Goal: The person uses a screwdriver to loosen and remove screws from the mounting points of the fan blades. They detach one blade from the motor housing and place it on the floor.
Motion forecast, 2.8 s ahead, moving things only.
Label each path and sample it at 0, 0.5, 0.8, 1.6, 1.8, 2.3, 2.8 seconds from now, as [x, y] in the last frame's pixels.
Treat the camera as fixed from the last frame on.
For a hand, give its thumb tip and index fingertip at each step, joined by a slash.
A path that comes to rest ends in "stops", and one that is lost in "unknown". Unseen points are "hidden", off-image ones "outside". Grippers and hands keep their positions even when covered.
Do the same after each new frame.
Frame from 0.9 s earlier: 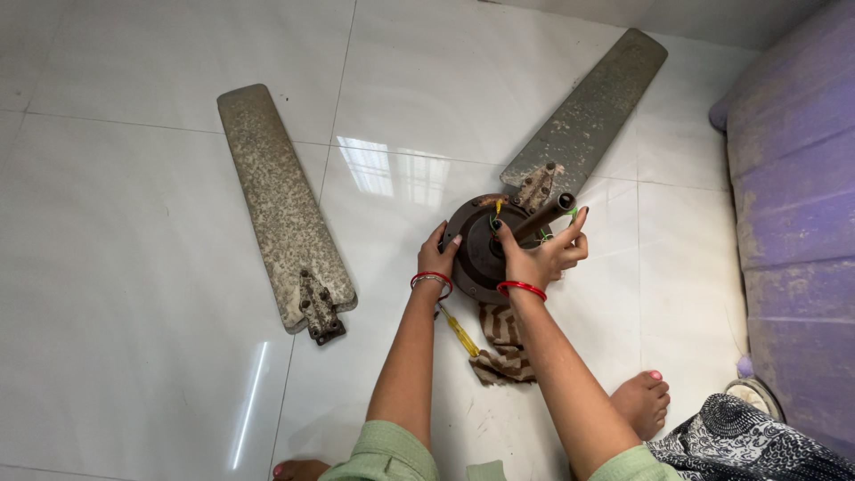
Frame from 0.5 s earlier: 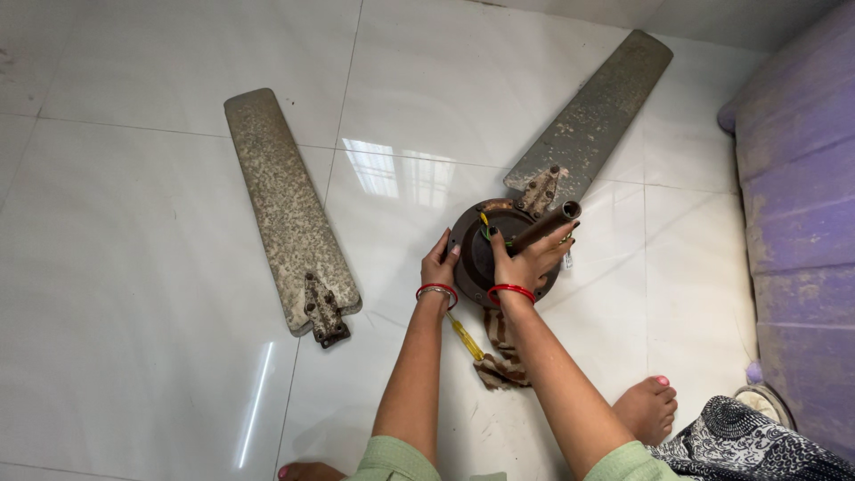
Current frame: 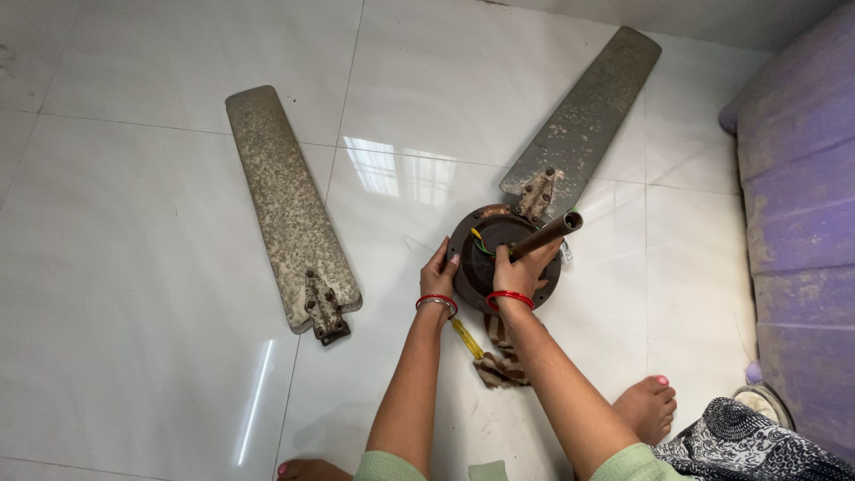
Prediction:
brown ceiling fan motor with downrod and one attached blade: [505, 246] [499, 255] [499, 257] [497, 227] [498, 227] [498, 230] [510, 229]
left hand: [459, 257]/[448, 238] [454, 275]/[441, 253] [454, 283]/[433, 261] [513, 285]/[492, 283] [435, 253]/[429, 253] [401, 209]/[407, 224] [427, 202]/[426, 220]
right hand: [500, 246]/[563, 230] [494, 260]/[531, 243] [492, 265]/[543, 234] [504, 220]/[505, 183] [509, 213]/[509, 185] [514, 225]/[513, 198] [530, 228]/[531, 201]

